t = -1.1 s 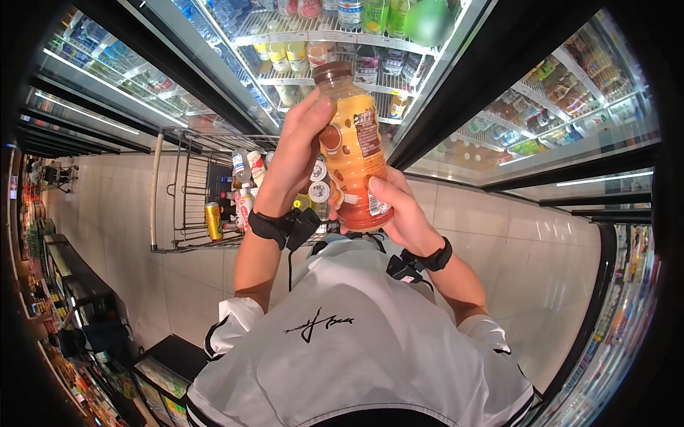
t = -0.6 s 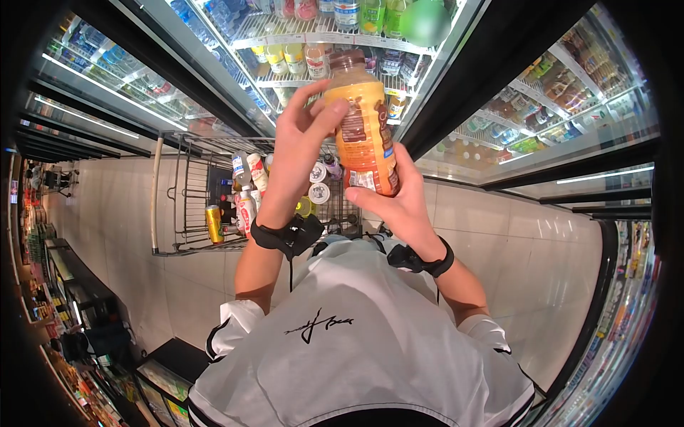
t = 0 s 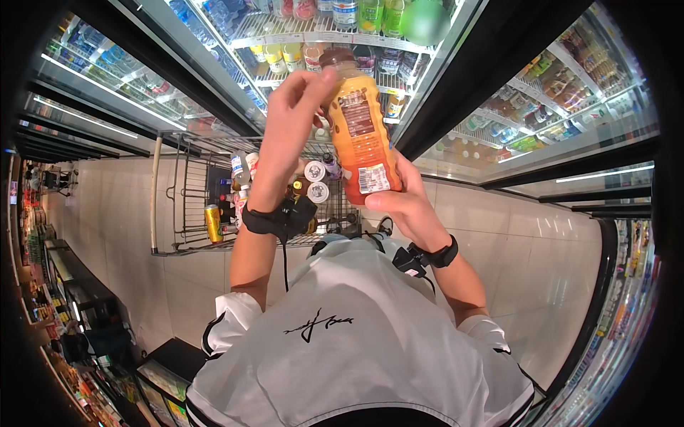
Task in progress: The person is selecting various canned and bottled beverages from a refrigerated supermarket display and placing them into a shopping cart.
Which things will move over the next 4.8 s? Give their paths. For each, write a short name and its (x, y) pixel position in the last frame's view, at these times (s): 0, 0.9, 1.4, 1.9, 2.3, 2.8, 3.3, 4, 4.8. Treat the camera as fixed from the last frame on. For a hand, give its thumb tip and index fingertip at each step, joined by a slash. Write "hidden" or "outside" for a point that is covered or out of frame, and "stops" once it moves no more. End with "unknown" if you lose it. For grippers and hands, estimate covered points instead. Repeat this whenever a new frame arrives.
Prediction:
yellow-orange coffee bottle with brown cap: (358, 130) (382, 140) (370, 136) (373, 150) (363, 158) (388, 161) (620, 98) (605, 64) (590, 48)
black-framed glass refrigerator door: (524, 107) (524, 107) (524, 107) (524, 107) (524, 107) (596, 114) (636, 242) (615, 260) (617, 255)
left hand: (334, 72)/(330, 85) (362, 107)/(369, 72) (374, 96)/(367, 88) (370, 92)/(377, 81) (360, 102)/(359, 96) (387, 142)/(381, 117) (599, 85)/(596, 58) (606, 58)/(607, 45) (597, 34)/(596, 23)
right hand: (364, 194)/(362, 142) (378, 211)/(372, 136) (351, 195)/(366, 150) (356, 219)/(355, 155) (418, 133)/(441, 102) (517, 58)/(528, 55) (555, 277)/(568, 268) (568, 339)/(571, 340) (567, 344)/(574, 339)

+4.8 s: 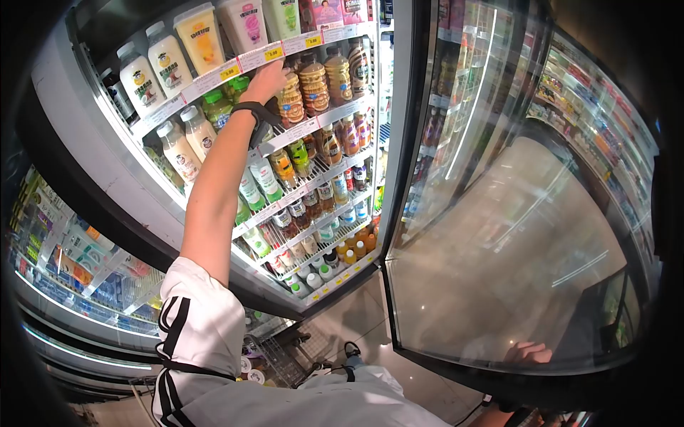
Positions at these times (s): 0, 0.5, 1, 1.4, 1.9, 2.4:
yellow-orange coffee bottle with brown cap: (290, 96) (289, 97) (262, 102) hidden hidden hidden
black-framed glass refrigerator door: (513, 213) (508, 215) (494, 228) (285, 335) (219, 300) (219, 290)
left hand: (287, 67)/(281, 57) (289, 69)/(282, 57) (327, 270)/(325, 250) (248, 388)/(250, 386) (249, 424)/(250, 426) (253, 393)/(247, 390)
right hand: (532, 351)/(535, 342) (530, 351)/(535, 342) (486, 395)/(493, 383) (314, 366)/(312, 354) (199, 254)/(193, 243) (249, 327)/(249, 309)

